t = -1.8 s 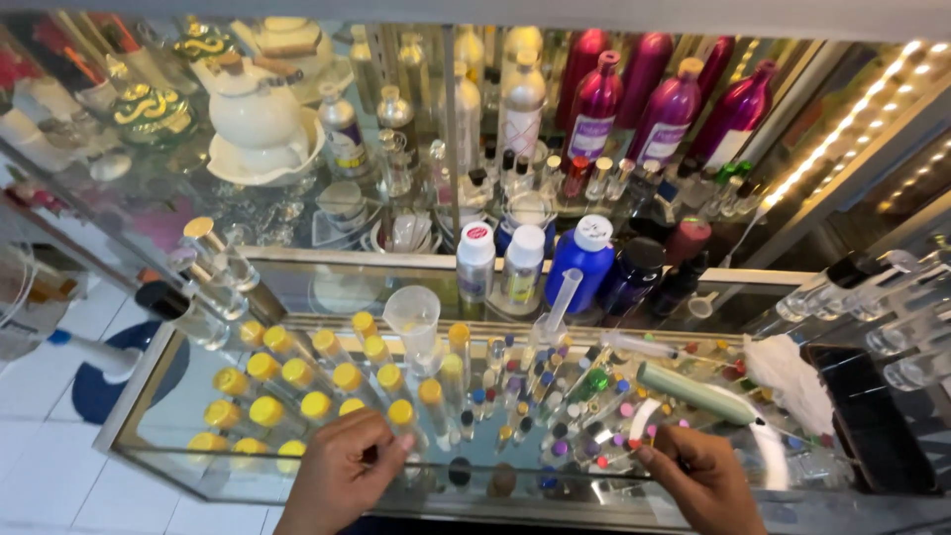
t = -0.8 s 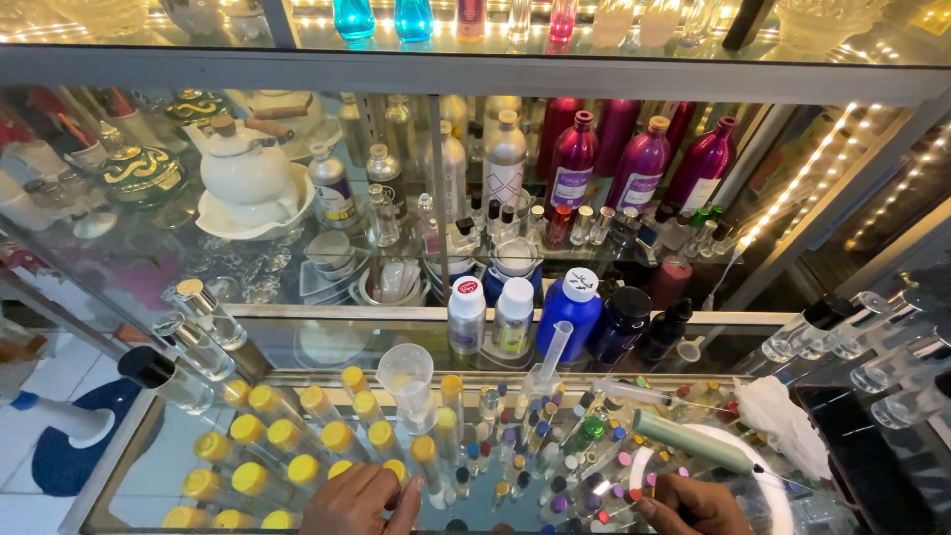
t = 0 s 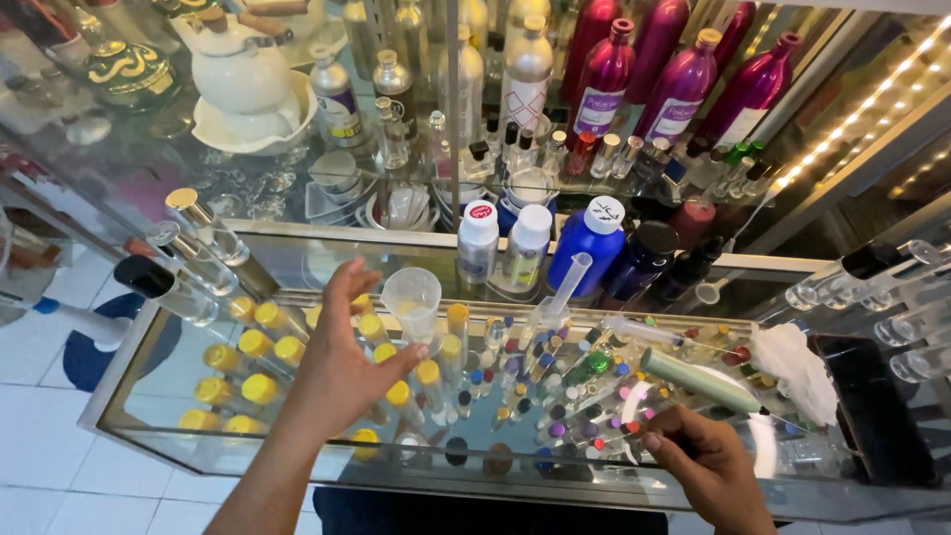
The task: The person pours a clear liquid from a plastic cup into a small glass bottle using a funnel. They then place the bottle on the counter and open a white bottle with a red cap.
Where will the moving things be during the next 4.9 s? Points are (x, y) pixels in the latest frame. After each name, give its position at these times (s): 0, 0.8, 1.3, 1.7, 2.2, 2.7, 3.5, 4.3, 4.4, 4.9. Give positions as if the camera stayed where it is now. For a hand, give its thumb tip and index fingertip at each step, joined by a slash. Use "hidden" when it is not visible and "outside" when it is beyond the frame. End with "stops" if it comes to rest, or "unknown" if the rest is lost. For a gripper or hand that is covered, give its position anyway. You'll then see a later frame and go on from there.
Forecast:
clear plastic measuring cup: (413, 305) (435, 274) (492, 227) (516, 221) (524, 226) (519, 215) (527, 201) (433, 319) (430, 322) (447, 321)
small clear glass perfume bottle: (920, 364) (920, 364) (920, 364) (920, 364) (920, 364) (920, 364) (920, 364) (920, 364) (920, 364) outside
left hand: (423, 349)/(364, 265) (458, 331)/(468, 287) (520, 318)/(515, 250) (528, 326)/(507, 275) (535, 332)/(506, 265) (541, 328)/(512, 262) (537, 317)/(514, 259) (473, 358)/(445, 331) (469, 358)/(439, 331) (476, 361)/(449, 324)
right hand: (648, 433)/(656, 454) (647, 436)/(651, 448) (650, 432)/(648, 441) (650, 431)/(651, 442) (650, 432)/(652, 443) (651, 430)/(652, 444) (651, 430)/(653, 443) (698, 438)/(701, 451) (764, 432)/(762, 435) outside

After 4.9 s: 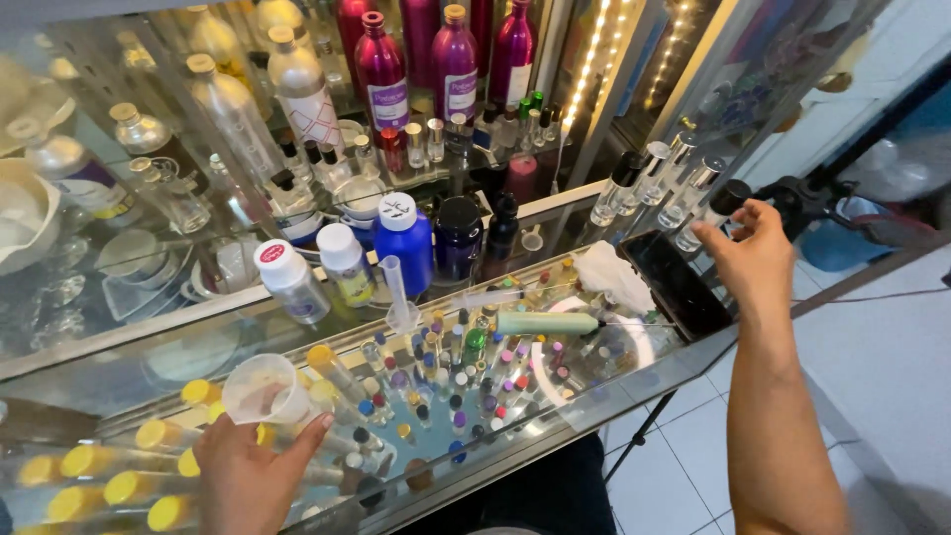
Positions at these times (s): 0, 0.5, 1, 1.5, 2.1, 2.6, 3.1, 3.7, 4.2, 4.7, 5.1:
clear plastic measuring cup: (269, 394) (238, 384) (206, 399) stops
small clear glass perfume bottle: (701, 227) (618, 290) (515, 368) (385, 439) (391, 412) (361, 411) (366, 414) (375, 417) (376, 420) stops
black bottle cap: (730, 198) (732, 246) (538, 371) (387, 441) (420, 386) (444, 340) (433, 342) (433, 331) stops
spray pump with dip tube: hidden hidden hidden hidden (407, 397) (362, 386) (366, 390) (379, 399) (381, 408) (377, 421) (385, 412)
left hand: (323, 417)/(281, 392) (284, 410)/(254, 424) (292, 464)/(228, 481) (387, 467)/(370, 404) (382, 442)/(362, 401) (359, 442)/(337, 394) (359, 443)/(342, 395) (369, 451)/(352, 411) (374, 452)/(361, 408) stops
right hand: (697, 223)/(736, 210) (717, 252)/(716, 276) (498, 395)/(504, 355) (368, 475)/(369, 423) (425, 381)/(424, 365) (446, 365)/(457, 338) (447, 358)/(429, 322) (407, 390)/(394, 358) (377, 415)/(385, 411) (377, 429)/(375, 425) (383, 424)/(382, 396)

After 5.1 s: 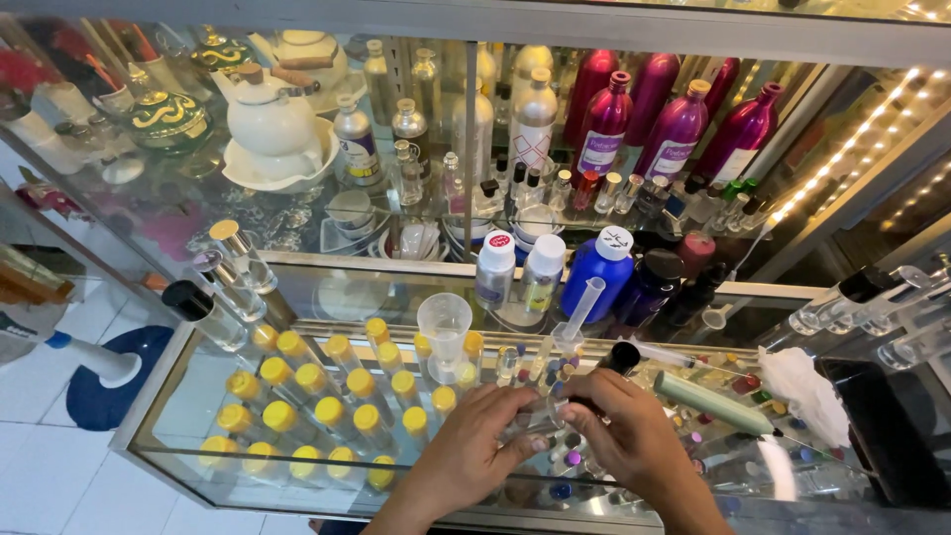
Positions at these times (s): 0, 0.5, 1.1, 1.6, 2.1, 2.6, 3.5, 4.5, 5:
small clear glass perfume bottle: (532, 418) (533, 416) (530, 411) (521, 406) (520, 407) (517, 401) (518, 398) (520, 394) (522, 406)
spray pump with dip tube: (562, 406) (561, 407) (623, 384) (636, 393) (602, 408) (601, 402) hidden hidden hidden
small clear plastic funnel: (715, 318) (715, 318) (715, 318) (715, 318) (715, 318) (715, 318) (715, 318) (767, 310) (567, 405)
left hand: (544, 439)/(540, 398) (544, 434)/(537, 395) (542, 429)/(534, 386) (540, 424)/(531, 381) (536, 425)/(526, 382) (533, 420)/(519, 373) (534, 414)/(525, 372) (534, 417)/(524, 366) (530, 424)/(526, 379)
right hand: (564, 414)/(562, 391) (563, 418)/(553, 392) (617, 398)/(614, 369) (617, 400)/(630, 385) (590, 406)/(592, 400) (587, 406)/(596, 399) (711, 325)/(705, 308) (761, 310)/(762, 298) (575, 395)/(560, 398)

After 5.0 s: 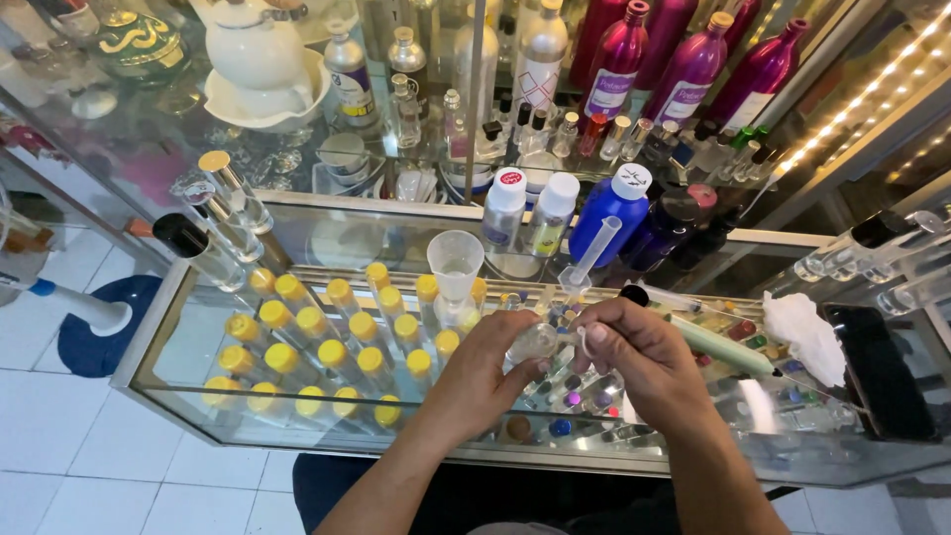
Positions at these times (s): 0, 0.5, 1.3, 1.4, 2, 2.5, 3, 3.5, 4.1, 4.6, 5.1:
clear plastic measuring cup: (455, 267) (455, 267) (456, 263) (478, 255) (627, 268) (606, 268) (626, 258) (619, 258) (616, 261) (606, 262) (616, 254)
small clear glass perfume bottle: (535, 345) (532, 352) (539, 384) (540, 390) (540, 386) (544, 381) (547, 324) (558, 300) (540, 299) (532, 296) (536, 289)
small clear plastic funnel: (584, 342) (560, 339) (570, 378) (573, 386) (567, 375) (563, 369) (570, 308) (577, 279) (550, 275) (540, 276) (546, 269)
left hand: (544, 361)/(539, 319) (545, 364)/(542, 322) (553, 411)/(553, 359) (556, 417)/(555, 363) (558, 411)/(559, 356) (567, 406)/(559, 354) (559, 361)/(555, 312) (565, 337)/(563, 289) (549, 331)/(554, 287) (537, 331)/(558, 284) (544, 323)/(554, 281)
right hand: (593, 332)/(577, 335) (594, 306)/(571, 283) (445, 299)/(444, 251) (466, 292)/(465, 244) (600, 307)/(612, 236) (581, 298)/(594, 240) (590, 285)/(627, 226) (586, 283)/(622, 216) (589, 281)/(622, 218) (581, 288)/(609, 223) (585, 278)/(617, 218)

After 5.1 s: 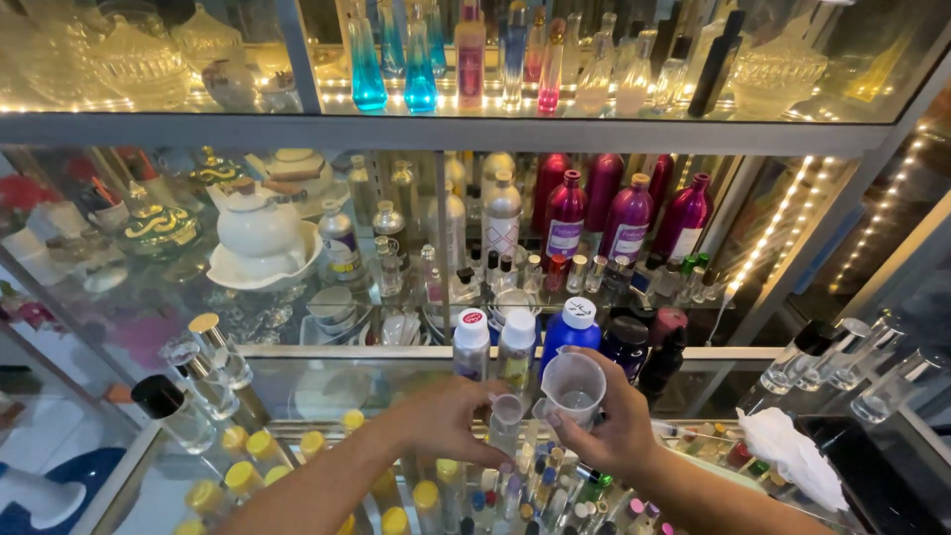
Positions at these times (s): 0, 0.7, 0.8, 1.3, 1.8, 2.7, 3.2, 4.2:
clear plastic measuring cup: (572, 389) (576, 394) (579, 394) (575, 404) (577, 410) (597, 393) (570, 399) (553, 401)
small clear plastic funnel: (507, 409) (519, 410) (521, 414) (513, 409) (514, 417) (516, 427) (508, 418) (506, 409)
left hand: (510, 468)/(521, 421) (511, 470)/(525, 404) (511, 474)/(520, 396) (513, 446)/(508, 380) (517, 459)/(527, 405) (513, 476)/(519, 414) (480, 423)/(493, 405) (485, 412)/(493, 408)
right hand: (548, 416)/(568, 355) (552, 416)/(583, 359) (548, 417)/(577, 368) (547, 425)/(591, 368) (545, 434)/(593, 373) (567, 409)/(612, 368) (547, 416)/(598, 382) (539, 409)/(571, 376)

